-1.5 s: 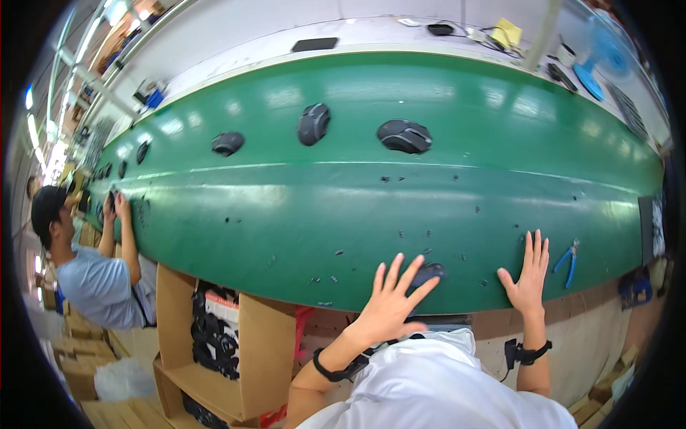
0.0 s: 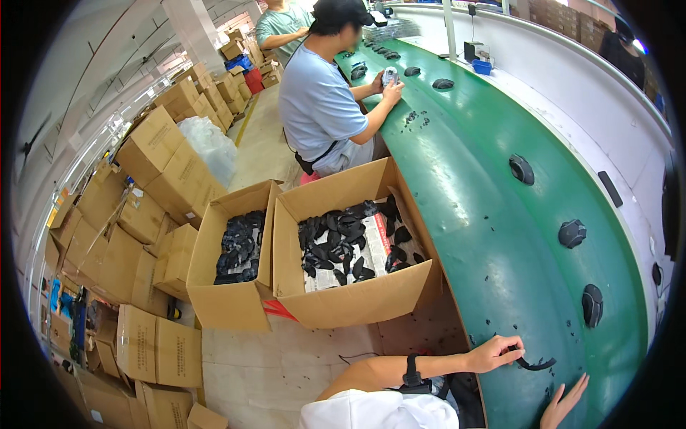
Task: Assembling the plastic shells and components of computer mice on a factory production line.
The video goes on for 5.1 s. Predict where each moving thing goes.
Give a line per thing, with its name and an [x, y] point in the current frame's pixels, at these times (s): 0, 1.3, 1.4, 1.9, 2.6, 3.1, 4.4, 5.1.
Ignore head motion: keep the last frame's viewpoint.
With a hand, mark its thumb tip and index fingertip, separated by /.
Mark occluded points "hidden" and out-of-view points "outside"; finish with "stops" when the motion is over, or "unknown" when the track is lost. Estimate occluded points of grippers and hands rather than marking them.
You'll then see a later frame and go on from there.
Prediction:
black curved mouse shell: [533, 363] [517, 292] [515, 283] [496, 281] [499, 296] [505, 307] [462, 291] hidden
left hand: [521, 352]/[517, 356] [475, 271]/[491, 281] [479, 272]/[495, 283] [463, 271]/[480, 281] [470, 287]/[482, 292] [481, 293]/[492, 299] [429, 286]/[436, 294] [301, 236]/[310, 243]
right hand: [563, 385]/[584, 373] [463, 300]/[478, 287] [471, 298]/[483, 282] [446, 297]/[456, 276] [507, 337]/[523, 315] [486, 326]/[509, 302] [480, 385]/[503, 356] [486, 405]/[505, 385]

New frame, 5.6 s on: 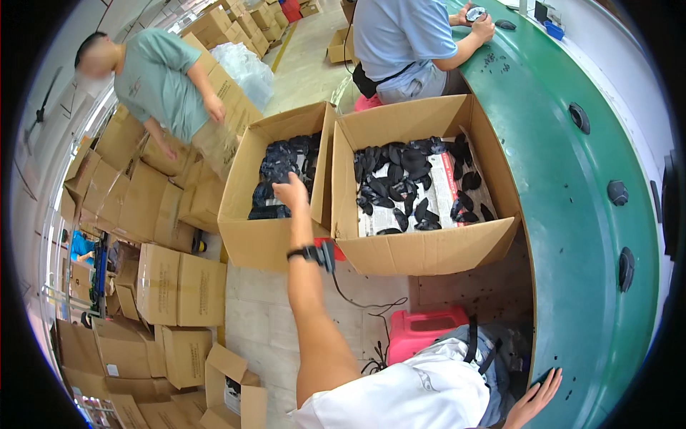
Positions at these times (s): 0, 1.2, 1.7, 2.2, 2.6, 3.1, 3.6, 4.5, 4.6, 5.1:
pink plastic stool: [426, 330] [414, 382] [426, 421] outside outside outside hidden hidden hidden hidden
left hand: [290, 173]/[274, 184] outside outside unknown
right hand: [542, 381]/[554, 368] [417, 362]/[417, 361] [416, 427]/[419, 422] outside outside outside outside outside unknown

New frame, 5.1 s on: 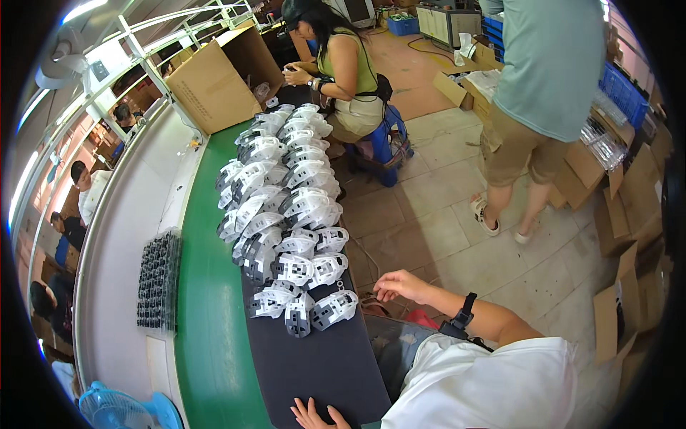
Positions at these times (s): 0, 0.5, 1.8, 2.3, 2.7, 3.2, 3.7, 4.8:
right hand: [381, 282]/[376, 290] [409, 263]/[384, 275] [357, 367]/[354, 367] [374, 356]/[371, 356] [177, 424]/[175, 419] [342, 374]/[338, 373] [355, 361]/[351, 360] [348, 370]/[345, 371]

